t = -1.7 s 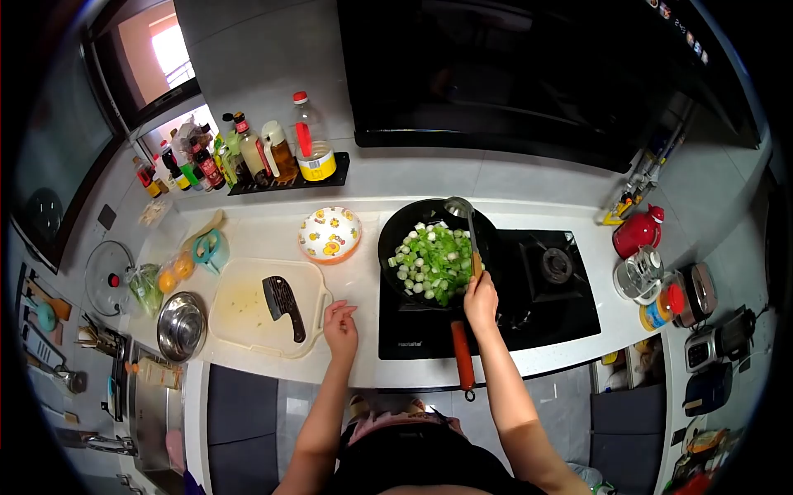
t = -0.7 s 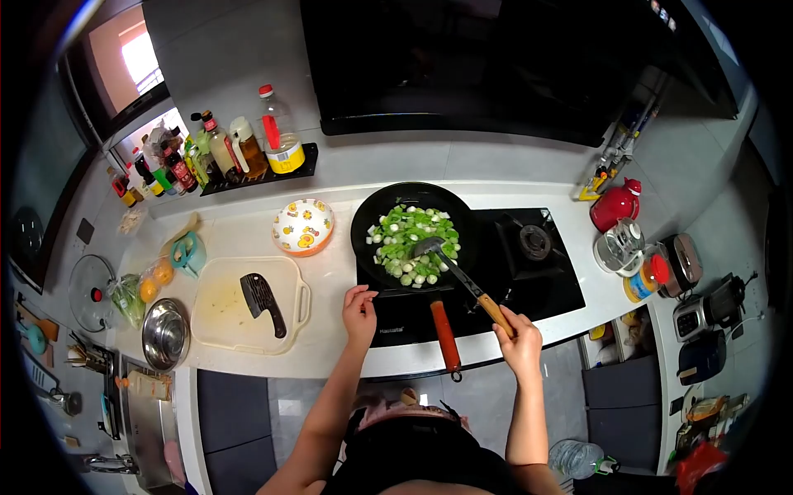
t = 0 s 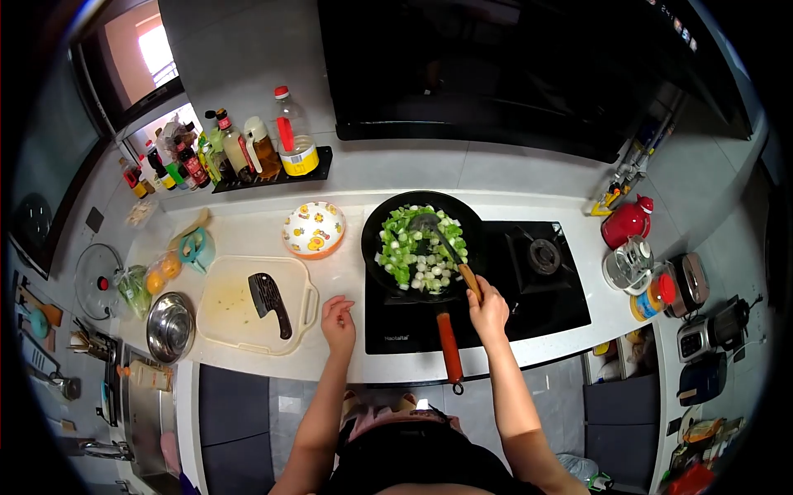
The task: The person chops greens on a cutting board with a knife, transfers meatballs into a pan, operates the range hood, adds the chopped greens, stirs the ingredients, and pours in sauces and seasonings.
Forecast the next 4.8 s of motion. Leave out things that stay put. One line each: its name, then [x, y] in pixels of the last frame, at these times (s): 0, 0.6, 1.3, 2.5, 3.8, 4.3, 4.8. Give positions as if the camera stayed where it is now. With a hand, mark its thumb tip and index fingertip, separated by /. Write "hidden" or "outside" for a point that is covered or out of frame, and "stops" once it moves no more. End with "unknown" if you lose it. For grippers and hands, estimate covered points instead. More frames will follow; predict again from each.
metal ladle with wooden handle: [451, 252] [469, 276] [441, 264] [439, 294] [434, 234] [432, 274] [430, 244]
left hand: [344, 311]/[351, 303] [361, 308]/[369, 302] [357, 311]/[365, 304] [372, 310]/[379, 304] [340, 313]/[348, 306] [356, 311]/[364, 306] [342, 317]/[350, 311]
right hand: [472, 290]/[479, 276] [480, 314]/[484, 302] [459, 305]/[463, 289] [473, 337]/[476, 321] [439, 273]/[446, 254] [464, 323]/[463, 303] [449, 290]/[451, 270]

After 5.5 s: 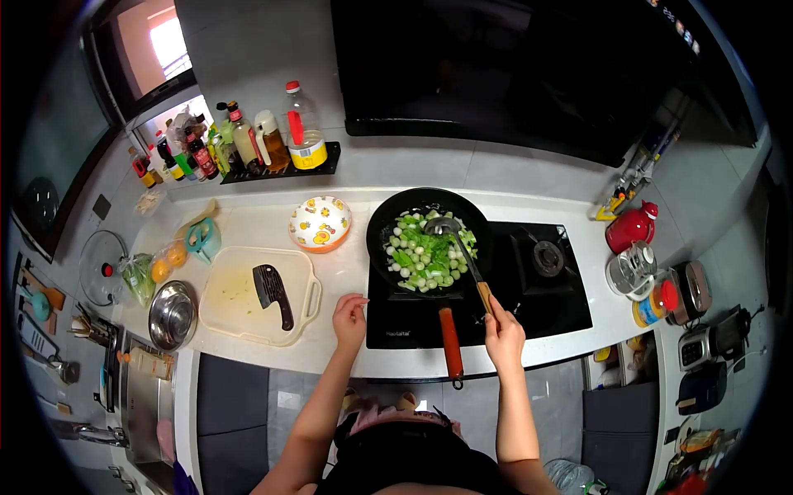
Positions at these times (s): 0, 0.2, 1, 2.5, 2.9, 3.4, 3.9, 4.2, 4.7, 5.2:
metal ladle with wooden handle: [470, 264] [465, 277] [424, 247] [319, 263] [320, 270] stops
glass sauce dispenser with green lid: [232, 144] [232, 144] [232, 144] [232, 144] [232, 144] [232, 144] [212, 142] [218, 183] [317, 260] [377, 274]
left hand: [356, 306]/[366, 301] [368, 303]/[379, 299] [335, 309]/[344, 305] [248, 306]/[250, 298] [226, 252]/[226, 243] [227, 162]/[225, 156] [209, 160]/[211, 157] [211, 201]/[213, 196] [313, 291]/[314, 273] [330, 283]/[333, 266]
right hand: [491, 315]/[493, 296] [487, 322]/[488, 304] [423, 320]/[435, 304] [295, 286]/[298, 273] [266, 236]/[274, 221] [221, 168]/[231, 158] [207, 173]/[216, 160] [217, 207]/[222, 196] [308, 275]/[320, 273] [393, 279]/[393, 279]

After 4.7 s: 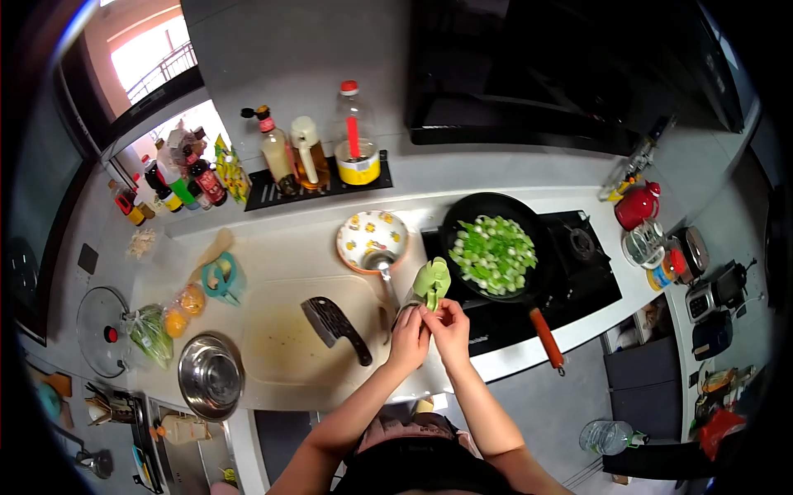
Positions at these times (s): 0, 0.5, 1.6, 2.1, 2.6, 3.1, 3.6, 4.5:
glass sauce dispenser with green lid: [429, 291] [504, 294] [555, 270] [546, 271] [536, 266] [553, 264] [544, 270] [321, 247]
left hand: [428, 324]/[426, 306] [438, 311]/[442, 293] [441, 300]/[441, 294] [439, 299]/[439, 293] [434, 300]/[434, 294] [441, 302]/[441, 296] [442, 313]/[441, 307] [324, 293]/[310, 269]
right hand: [423, 309]/[431, 304] [521, 296]/[517, 295] [555, 246]/[561, 255] [543, 245]/[550, 253] [530, 240]/[537, 245] [549, 235]/[558, 240] [539, 242]/[548, 244] [336, 245]/[332, 252]

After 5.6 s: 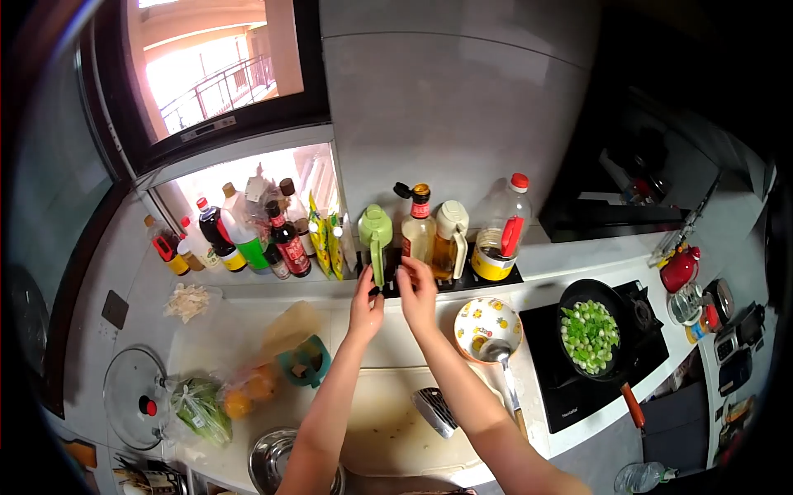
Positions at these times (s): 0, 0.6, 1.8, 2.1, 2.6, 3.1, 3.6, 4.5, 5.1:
large soy sauce bottle with red handle and yellow label: [502, 230] [502, 230] [633, 379] [651, 357] [652, 353] [649, 354] [644, 346] [655, 353] [649, 353]
left hand: [380, 298]/[371, 266] [402, 338]/[406, 317] [631, 343]/[621, 348] [590, 338]/[591, 338] [569, 358]/[566, 353] [566, 360]/[565, 354] [562, 362]/[560, 356] [569, 360]/[568, 354] [564, 365]/[562, 359]
right hand: [401, 273]/[405, 261] [509, 243]/[512, 240] [645, 365]/[639, 359] [661, 349]/[659, 342] [656, 345]/[657, 340] [649, 346]/[650, 342] [642, 338]/[644, 335] [653, 346]/[655, 343] [648, 346]/[650, 340]

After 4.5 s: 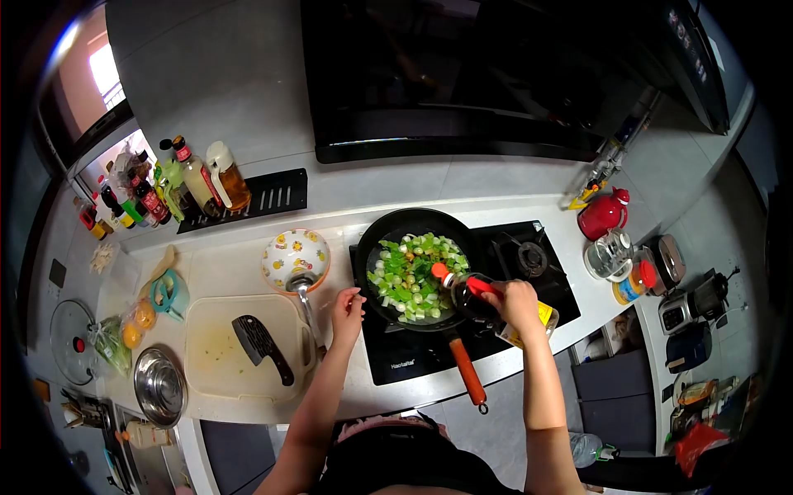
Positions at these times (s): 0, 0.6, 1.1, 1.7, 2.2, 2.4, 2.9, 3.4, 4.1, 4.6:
large soy sauce bottle with red handle and yellow label: [493, 306] [479, 304] [471, 288] [268, 220] [257, 161] stops
seasoning box with teal lid: [169, 293] [169, 293] [169, 293] [169, 293] [169, 293] [169, 293] [169, 293] [169, 292] [173, 311] [183, 321]
small piece of ginger: hidden hidden hidden hidden hidden hidden [158, 298] [158, 298] [171, 313] [239, 288]
left hand: [357, 296]/[359, 289] [350, 301]/[351, 294] [356, 305]/[356, 298] [264, 283]/[263, 273] [227, 266]/[227, 256] [221, 277]/[221, 268] [176, 327]/[180, 326] [172, 301]/[180, 310] [166, 331]/[173, 339] [173, 339]/[179, 349]
right hand: [485, 295]/[493, 291] [473, 294]/[481, 286] [481, 278]/[487, 273] [266, 234]/[272, 227] [246, 171]/[255, 166] [247, 177]/[260, 164] [233, 323]/[229, 316] [212, 344]/[210, 341] [163, 328]/[162, 317] [223, 294]/[227, 285]

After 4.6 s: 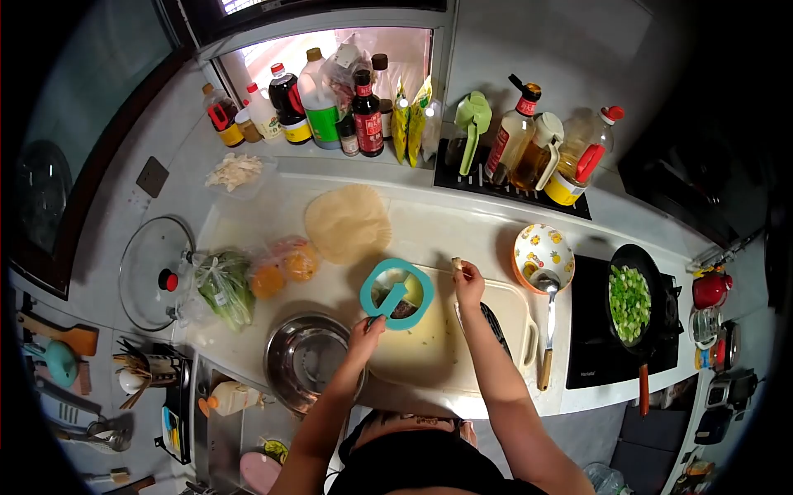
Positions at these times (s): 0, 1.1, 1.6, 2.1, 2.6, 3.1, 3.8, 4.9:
seasoning box with teal lid: [396, 293] [566, 389] [580, 395] [581, 395] [579, 391] [584, 394] [583, 368] [594, 354]
small piece of ginger: [457, 264] [490, 231] stops
small seasoning spoon: hidden hidden hidden hidden [599, 394] [598, 391] [600, 374] [600, 354]
left hand: [381, 316]/[382, 328] [549, 400]/[542, 397] [564, 397]/[552, 397] [553, 395]/[555, 383] [556, 409]/[556, 391] [564, 405]/[558, 402] [559, 378]/[553, 365] [578, 367]/[570, 360]
right hand: [455, 271]/[459, 261] [599, 400]/[598, 392] [597, 412]/[601, 405] [597, 411]/[601, 408] [596, 413]/[594, 409] [592, 408]/[597, 395] [610, 374]/[610, 374] [612, 352]/[608, 356]

